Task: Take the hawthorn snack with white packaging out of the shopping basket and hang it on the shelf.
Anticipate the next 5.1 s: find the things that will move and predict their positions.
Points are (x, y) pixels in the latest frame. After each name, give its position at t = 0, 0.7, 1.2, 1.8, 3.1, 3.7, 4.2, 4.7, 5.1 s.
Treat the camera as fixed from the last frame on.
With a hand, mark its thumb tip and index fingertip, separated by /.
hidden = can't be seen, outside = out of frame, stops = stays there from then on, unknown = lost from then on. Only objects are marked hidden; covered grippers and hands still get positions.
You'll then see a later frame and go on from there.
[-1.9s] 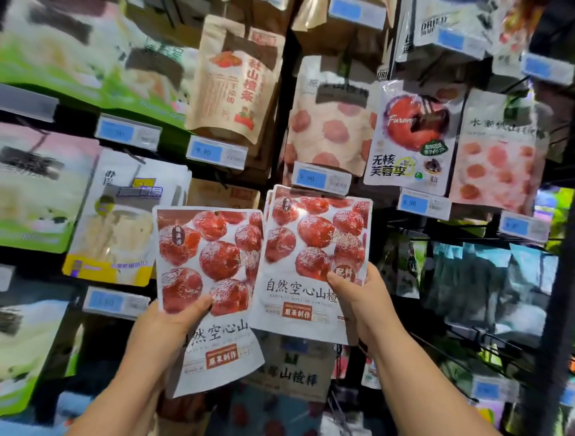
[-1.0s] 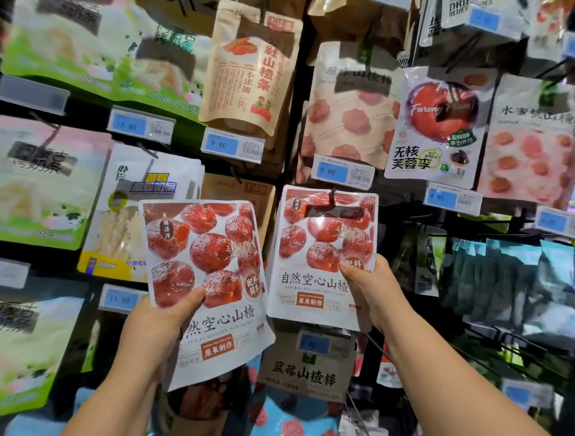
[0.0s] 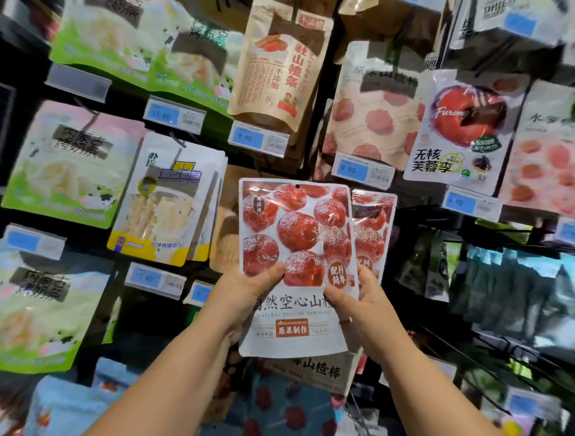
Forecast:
white hawthorn snack pouch: (296, 266) (344, 251) (347, 252) (335, 251) (368, 255) stops
left hand: (288, 268)/(285, 263) (331, 271)/(299, 227) (329, 269)/(303, 227) (319, 268)/(300, 228) outside outside outside outside outside
right hand: (321, 288)/(332, 263) (362, 272)/(375, 260) (362, 273)/(375, 262) (345, 269)/(362, 267) outside outside outside outside outside

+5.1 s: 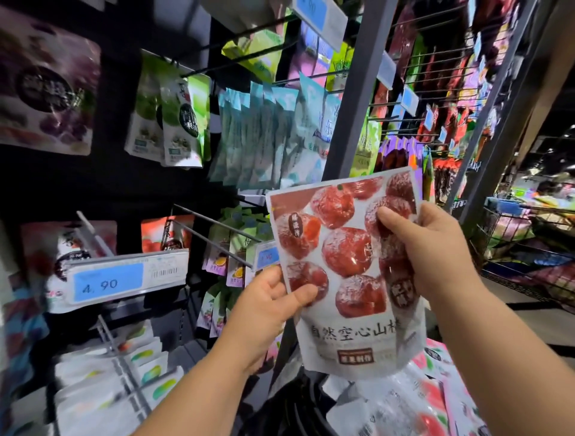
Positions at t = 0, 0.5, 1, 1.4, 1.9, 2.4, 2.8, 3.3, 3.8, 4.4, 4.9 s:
white hawthorn snack pouch: (349, 274) (328, 265) (275, 254) (234, 279) (227, 280) (246, 292) (196, 285) (57, 281) hidden hidden hidden
white hawthorn snack pouch: hidden hidden (322, 346) (314, 350) (343, 294) (348, 298) (302, 305) (247, 295) outside hidden hidden
left hand: (321, 292)/(307, 270) (324, 323)/(317, 300) (260, 321)/(255, 297) (219, 345)/(212, 326) (237, 332)/(199, 349) (260, 342)/(248, 332) (234, 353)/(214, 349) (139, 377)/outside unknown
right hand: (379, 211)/(383, 211) (366, 207)/(365, 213) (337, 354)/(326, 336) (324, 346)/(313, 342) (376, 269)/(387, 286) (391, 242)/(383, 263) (353, 239)/(338, 251) (311, 265)/(281, 267) (33, 322)/(121, 159) unknown

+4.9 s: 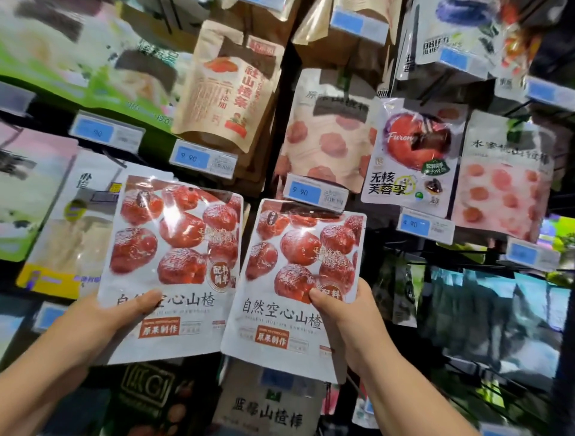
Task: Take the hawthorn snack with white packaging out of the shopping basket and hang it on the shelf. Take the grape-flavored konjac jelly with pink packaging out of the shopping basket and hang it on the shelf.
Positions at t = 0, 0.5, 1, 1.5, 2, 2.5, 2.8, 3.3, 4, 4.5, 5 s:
white hawthorn snack pouch: (172, 270) (168, 254) (159, 260) (237, 285) (287, 287) (293, 283) (296, 283) (293, 284) (286, 276) (284, 276) (316, 286)
white hawthorn snack pouch: (296, 288) (288, 285) (292, 284) (327, 249) hidden hidden hidden hidden hidden hidden hidden
left hand: (158, 312)/(167, 283) (159, 276)/(165, 263) (134, 294)/(156, 271) (214, 307)/(226, 298) (268, 300)/(267, 289) (273, 296)/(273, 282) (278, 288)/(271, 280) (290, 299)/(268, 246) (284, 290)/(262, 244) (297, 311)/(284, 273) outside
right hand: (307, 296)/(318, 277) (306, 286)/(310, 275) (305, 292)/(343, 274) (262, 310)/(299, 255) (298, 321)/(339, 266) (309, 314)/(342, 261) (307, 308)/(337, 259) (301, 308)/(335, 267) (294, 304)/(322, 269) (332, 328)/(344, 301) outside

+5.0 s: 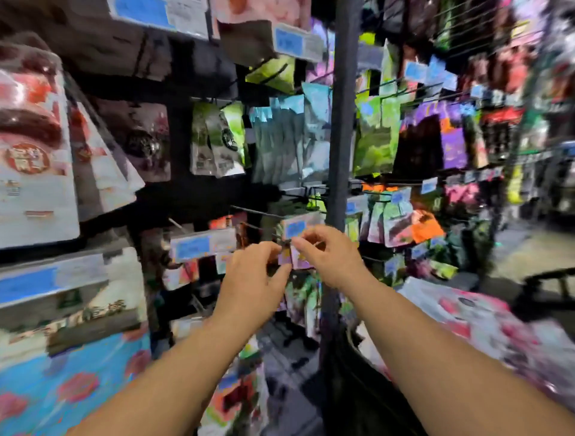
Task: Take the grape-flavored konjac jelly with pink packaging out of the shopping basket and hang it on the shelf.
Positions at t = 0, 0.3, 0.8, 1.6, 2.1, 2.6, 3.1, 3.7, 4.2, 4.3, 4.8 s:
pink grape konjac jelly pouch: hidden hidden (537, 374) (537, 374) (550, 360) (521, 337) (462, 316) (446, 307) (441, 306) (453, 308) (397, 280)
pink grape konjac jelly pouch: hidden hidden hidden hidden (550, 388) (550, 388) (550, 388) (561, 380) outside (560, 324) (454, 295)
left hand: (287, 262)/(281, 252) (370, 318)/(365, 312) (421, 330)/(407, 299) (479, 363)/(481, 336) (479, 366)/(483, 341) (518, 372)/(487, 318) (469, 342)/(469, 324) (453, 329)/(454, 316) (455, 323)/(448, 313) (468, 326)/(457, 313) (437, 316)/(420, 292)
right hand: (292, 239)/(296, 250) (382, 279)/(387, 286) (519, 331)/(526, 327) (526, 408)/(516, 375) (556, 357)/(566, 369) outside outside outside outside outside (455, 312)/(466, 299)

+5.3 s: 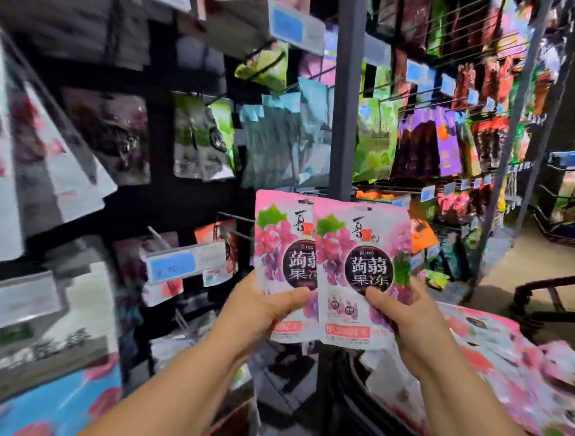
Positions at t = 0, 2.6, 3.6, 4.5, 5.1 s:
pink grape konjac jelly pouch: (289, 265) outside (109, 106) (108, 104) (87, 92)
pink grape konjac jelly pouch: (363, 273) (132, 121) hidden hidden hidden
left hand: (314, 296)/(306, 281) outside (114, 121)/(114, 123) (114, 103)/(42, 69) (151, 174)/(106, 125)
right hand: (362, 294)/(368, 273) (133, 125)/(146, 130) (156, 137)/(156, 112) (144, 126)/(157, 121) (208, 172)/(214, 171)

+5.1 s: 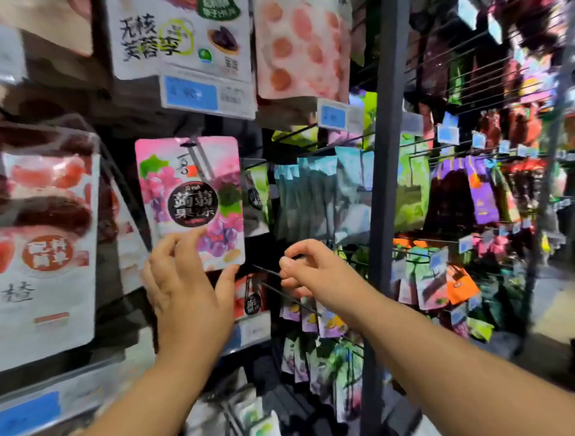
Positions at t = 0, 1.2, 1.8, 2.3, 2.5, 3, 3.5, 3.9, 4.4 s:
left hand: (233, 267)/(203, 229) outside outside outside outside outside outside outside outside
right hand: (279, 259)/(284, 257) outside outside outside outside outside outside outside outside

